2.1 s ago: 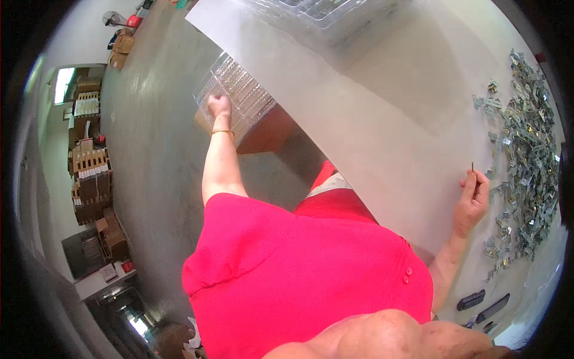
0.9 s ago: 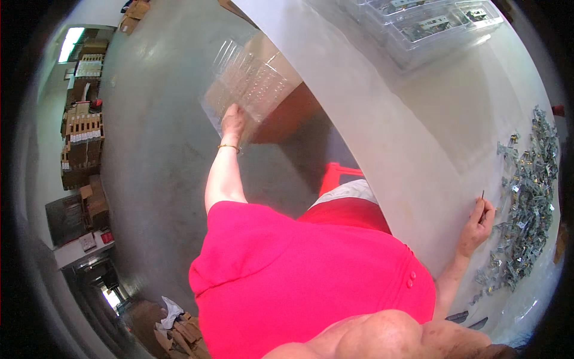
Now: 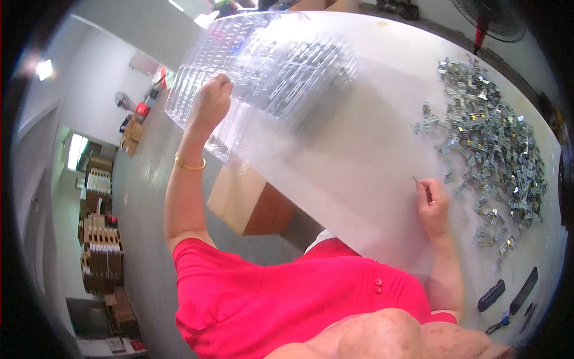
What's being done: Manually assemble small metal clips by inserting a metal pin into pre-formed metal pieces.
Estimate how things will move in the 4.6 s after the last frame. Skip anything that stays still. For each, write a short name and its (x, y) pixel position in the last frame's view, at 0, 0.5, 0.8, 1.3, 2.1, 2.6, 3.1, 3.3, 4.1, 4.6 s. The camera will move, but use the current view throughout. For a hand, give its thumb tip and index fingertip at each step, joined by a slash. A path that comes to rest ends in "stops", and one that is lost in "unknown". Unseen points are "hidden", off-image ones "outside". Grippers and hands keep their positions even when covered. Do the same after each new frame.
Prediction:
clear plastic tray: (229, 76) (280, 61) (281, 62) (282, 61) (283, 62) (286, 65) (279, 65) stops
left hand: (225, 82)/(226, 83) (272, 64)/(269, 65) (276, 65)/(272, 66) (277, 66)/(274, 65) (279, 66)/(276, 66) (265, 54)/(261, 59) (196, 98)/(205, 101) (196, 94)/(203, 96) (201, 79)/(201, 76) (412, 114)/(415, 112)

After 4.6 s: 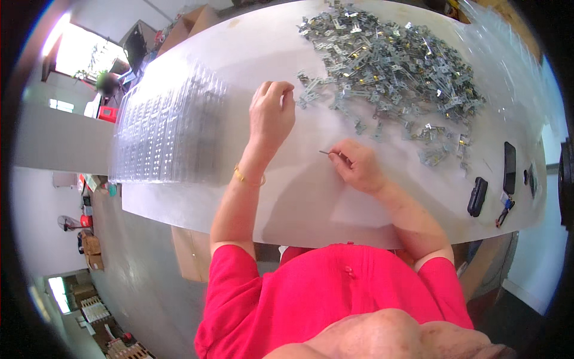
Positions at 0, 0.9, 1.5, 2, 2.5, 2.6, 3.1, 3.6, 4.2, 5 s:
thin metal pin: (325, 153) (352, 131) (351, 127) (350, 126) (353, 128) (361, 124) (347, 131) (348, 131) (348, 132) (345, 137)
stamped metal clip: hidden (339, 116) (343, 124) (341, 125) (345, 144) (345, 141) (332, 125) (335, 129) (341, 140) (341, 139)
left hand: (287, 94)/(288, 90) (340, 121)/(344, 111) (338, 125)/(344, 122) (335, 125)/(341, 117) (338, 143)/(346, 136) (340, 142)/(347, 134) (324, 127)/(332, 123) (328, 130)/(336, 125) (333, 141)/(334, 134) (335, 137)/(335, 138)
right hand: (334, 157)/(335, 155) (356, 139)/(353, 138) (354, 135)/(353, 134) (353, 135)/(354, 128) (357, 134)/(357, 132) (361, 131)/(363, 131) (351, 137)/(353, 137) (351, 137)/(352, 138) (355, 136)/(347, 139) (350, 145)/(352, 142)

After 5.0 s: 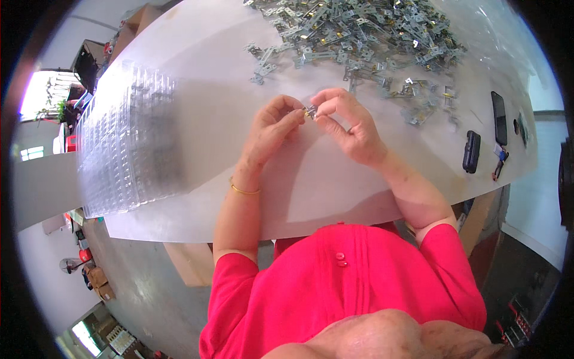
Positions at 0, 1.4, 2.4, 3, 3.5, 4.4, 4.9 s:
thin metal pin: (314, 110) (315, 104) (312, 107) (328, 92) (316, 101) (312, 111) (314, 102)
stamped metal clip: (309, 112) (297, 105) (305, 111) (313, 114) (302, 104) (312, 124) (306, 115)
left hand: (302, 111)/(303, 112) (289, 102)/(304, 110) (305, 111)/(306, 121) (311, 114)/(315, 122) (292, 102)/(304, 114) (318, 131)/(319, 125) (315, 125)/(314, 121)
right hand: (321, 119)/(322, 114) (319, 112)/(320, 109) (319, 114)/(323, 105) (330, 102)/(332, 100) (321, 110)/(323, 107) (319, 115)/(318, 113) (320, 108)/(320, 104)

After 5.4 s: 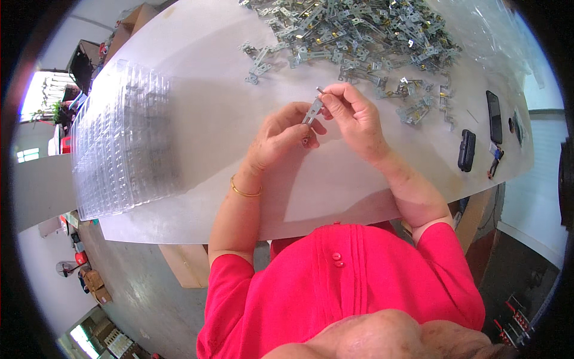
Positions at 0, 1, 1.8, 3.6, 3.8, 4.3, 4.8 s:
thin metal pin: (320, 91) (312, 114) (338, 81) (239, 185) (239, 187) (239, 191) (237, 220)
stamped metal clip: (312, 111) (307, 94) (330, 107) hidden hidden hidden hidden
left hand: (307, 124)/(318, 111) (309, 121)/(304, 93) (324, 119)/(317, 111) (82, 185)/(82, 184) (84, 186)/(83, 186) (71, 186)/(70, 187) (213, 116)/(209, 113)
right hand: (325, 99)/(324, 97) (322, 116)/(322, 114) (342, 87)/(339, 86) (246, 184)/(242, 181) (246, 185)/(242, 183) (246, 192)/(242, 189) (249, 216)/(250, 211)

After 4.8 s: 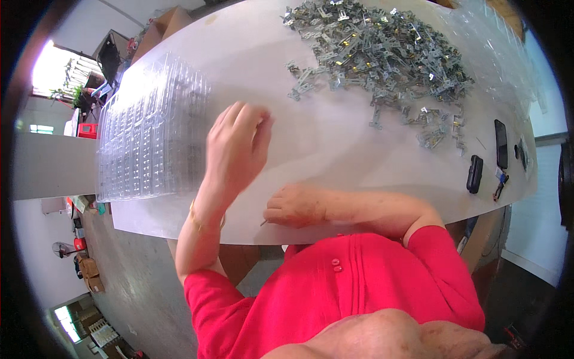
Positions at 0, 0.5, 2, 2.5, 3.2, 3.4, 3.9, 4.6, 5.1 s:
thin metal pin: (264, 223) (264, 221) (287, 83) (288, 82) (292, 83) (300, 76) (288, 74) (288, 81) (298, 71)
stamped metal clip: (300, 85) (311, 73) (282, 82) (282, 83) (294, 90) (303, 94) (272, 88) (290, 88) (298, 93)
left hand: (266, 121)/(265, 118) (301, 77)/(293, 75) (271, 82)/(276, 89) (271, 82)/(276, 89) (291, 87)/(292, 94) (301, 91)/(301, 98) (265, 81)/(272, 89) (280, 87)/(281, 97) (291, 92)/(291, 100)
right hand: (276, 220)/(277, 215) (271, 220)/(275, 214) (291, 86)/(292, 87) (293, 85)/(295, 86) (298, 83)/(300, 84) (302, 77)/(304, 77) (295, 75)/(299, 77) (300, 80)/(295, 80) (299, 76)/(302, 80)

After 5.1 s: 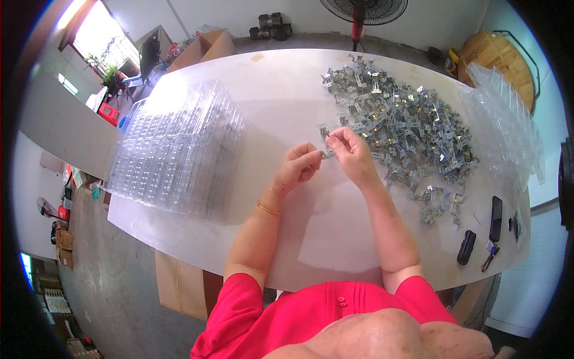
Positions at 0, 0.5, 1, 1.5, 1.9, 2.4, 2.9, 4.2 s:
thin metal pin: (328, 135) (313, 151) (336, 129) (320, 136) (318, 140) (320, 140) (329, 128) (319, 141)
stamped metal clip: (324, 154) (302, 162) (312, 138) (305, 144) (309, 152) (314, 145) stops
left hand: (318, 152)/(315, 159) (300, 143)/(311, 157) (302, 142)/(312, 125) (297, 138)/(310, 139) (303, 141)/(316, 145) (315, 147)/(317, 154) (317, 149)/(322, 155) (312, 148)/(316, 154)
right hand: (329, 140)/(330, 143) (318, 154)/(319, 151) (339, 131)/(333, 134) (324, 140)/(323, 143) (325, 141)/(324, 144) (322, 146)/(326, 140) (334, 133)/(334, 134) (331, 140)/(326, 145)

